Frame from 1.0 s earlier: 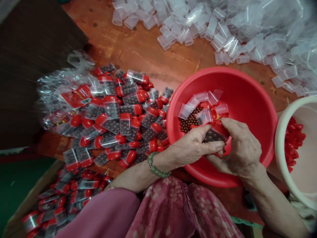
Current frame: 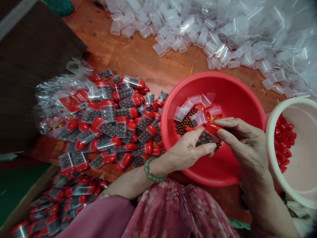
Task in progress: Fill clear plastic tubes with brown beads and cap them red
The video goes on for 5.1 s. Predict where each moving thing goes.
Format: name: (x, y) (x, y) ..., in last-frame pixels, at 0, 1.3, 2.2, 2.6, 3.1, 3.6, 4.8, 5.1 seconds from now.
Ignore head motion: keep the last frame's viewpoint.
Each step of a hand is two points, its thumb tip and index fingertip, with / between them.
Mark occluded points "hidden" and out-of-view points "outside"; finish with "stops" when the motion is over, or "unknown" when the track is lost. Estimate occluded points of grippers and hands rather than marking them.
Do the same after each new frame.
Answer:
bead-filled clear tube with red cap: (209, 135) (205, 131) (133, 116) hidden hidden hidden hidden hidden
left hand: (223, 146)/(212, 147) (223, 138)/(210, 145) (143, 118)/(147, 118) (122, 127)/(112, 103) (172, 124)/(165, 103) (172, 124)/(168, 102) (181, 133)/(176, 103) (187, 140)/(197, 130)
right hand: (215, 135)/(214, 122) (196, 146)/(209, 119) (209, 127)/(206, 107) (194, 130)/(192, 130) (217, 111)/(220, 108) (197, 117)/(198, 115) (184, 140)/(185, 139) (187, 134)/(189, 134)

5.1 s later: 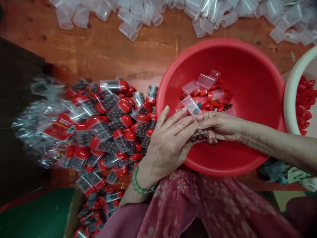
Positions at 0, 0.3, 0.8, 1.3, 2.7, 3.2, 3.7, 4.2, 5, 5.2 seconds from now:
clear plastic tube of brown beads: (199, 136) (196, 131) (205, 132) (205, 132) (203, 127) (204, 128) (207, 131) (216, 141) (195, 122) (196, 120)
clear plastic tube: hidden hidden hidden (233, 107) (224, 117) (219, 112) (212, 110) (229, 104) (224, 92) (224, 92)
left hand: (193, 138)/(202, 125) (204, 137)/(207, 126) (216, 139)/(213, 126) (225, 142)/(213, 125) (224, 139)/(217, 118) (228, 143)/(219, 121) (234, 144)/(217, 130) (233, 150)/(238, 141) (209, 129)/(209, 116) (209, 129)/(207, 118)
right hand: (192, 131)/(193, 129) (200, 123)/(206, 130) (199, 134)/(193, 132) (227, 121)/(230, 107) (218, 125)/(212, 129) (214, 123)/(211, 128) (212, 117)/(217, 122) (220, 113)/(218, 110) (217, 105)/(211, 105) (216, 104)/(213, 104)

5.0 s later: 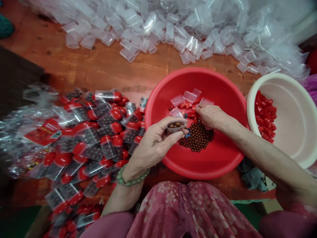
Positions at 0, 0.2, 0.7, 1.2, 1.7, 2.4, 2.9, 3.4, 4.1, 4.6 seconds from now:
clear plastic tube of brown beads: (176, 126) (175, 125) (167, 127) (172, 127) (163, 130) (170, 133) (170, 132) (166, 134) (173, 129) (173, 131)
red cap: hidden hidden (189, 124) (189, 126) (185, 107) (172, 118) (168, 121) (170, 123) (176, 118) (172, 121)
left hand: (186, 131)/(187, 122) (186, 132)/(186, 123) (190, 126)/(181, 120) (191, 128)/(189, 122) (185, 137)/(186, 114) (194, 138)/(187, 131) (194, 137)/(184, 135) (194, 142)/(182, 138) (194, 136)/(188, 130) (195, 136)/(187, 132)
right hand: (201, 116)/(197, 116) (200, 115)/(198, 115) (187, 134)/(184, 130) (191, 131)/(182, 125) (190, 111)/(189, 99) (183, 119)/(177, 112) (181, 121)/(175, 114) (179, 142)/(173, 123) (182, 120)/(182, 116) (184, 129)/(176, 125)

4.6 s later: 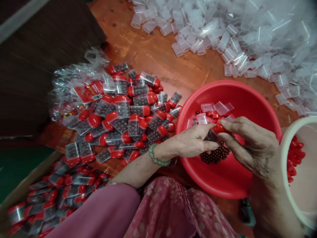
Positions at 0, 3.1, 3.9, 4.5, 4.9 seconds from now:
clear plastic tube of brown beads: (212, 136) (139, 130) (108, 108) stops
red cap: (219, 128) (141, 117) (113, 99) stops
clear plastic tube: hidden hidden (209, 126) (232, 126) hidden
left hand: (232, 150)/(218, 142) (140, 114)/(148, 112) (162, 115)/(164, 91) (220, 119)/(220, 103) (197, 118)/(193, 102)
right hand: (219, 138)/(216, 132) (202, 127)/(207, 123) (210, 132)/(210, 130) (226, 136)/(226, 136) (239, 131)/(233, 128)

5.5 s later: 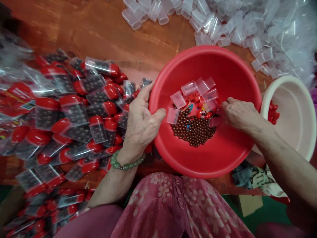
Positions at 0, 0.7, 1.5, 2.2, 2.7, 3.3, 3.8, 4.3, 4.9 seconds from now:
clear plastic tube of brown beads: hidden hidden hidden hidden hidden (194, 127) (204, 124) (199, 120) (200, 120)
red plastic basin: (205, 112) (202, 107) (201, 106) (201, 103) (202, 99) (211, 117) stops
left hand: (169, 109)/(164, 83) (168, 106)/(167, 82) (172, 101)/(169, 80) (166, 107)/(170, 82) (171, 96)/(171, 83) (176, 107)/(163, 65) (213, 136)/(210, 108) (211, 132)/(212, 120) (213, 130)/(213, 122)

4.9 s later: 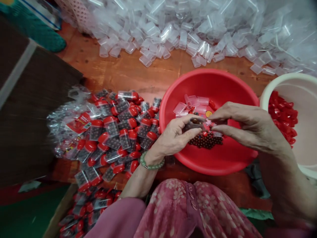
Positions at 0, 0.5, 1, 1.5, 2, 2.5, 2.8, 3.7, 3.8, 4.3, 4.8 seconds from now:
clear plastic tube of brown beads: (195, 123) (194, 125) (188, 133) (189, 123) (186, 122) (188, 122) (183, 119) (183, 119) (185, 120) (188, 119) (188, 125)
clear plastic tube: (219, 121) (207, 121) (212, 133) stops
red cap: hidden hidden hidden hidden (218, 108) (205, 123) (200, 127) (200, 128) (200, 120) (209, 118) (193, 113)
left hand: (205, 130)/(207, 124) (204, 134)/(206, 129) (204, 137)/(205, 130) (201, 127)/(200, 122) (199, 123)/(193, 120) (202, 126)/(197, 121) (197, 122)/(191, 120) (195, 121)/(189, 120) (197, 123)/(191, 120) (203, 125)/(198, 116) (210, 130)/(202, 126)
right hand: (213, 128)/(206, 123) (200, 132)/(201, 130) (225, 114)/(223, 113) (222, 124)/(221, 123) (220, 110)/(224, 105) (205, 128)/(201, 121) (202, 128)/(201, 127) (200, 136)/(199, 123) (200, 135)/(197, 115) (208, 124)/(208, 115) (193, 118)/(192, 109)

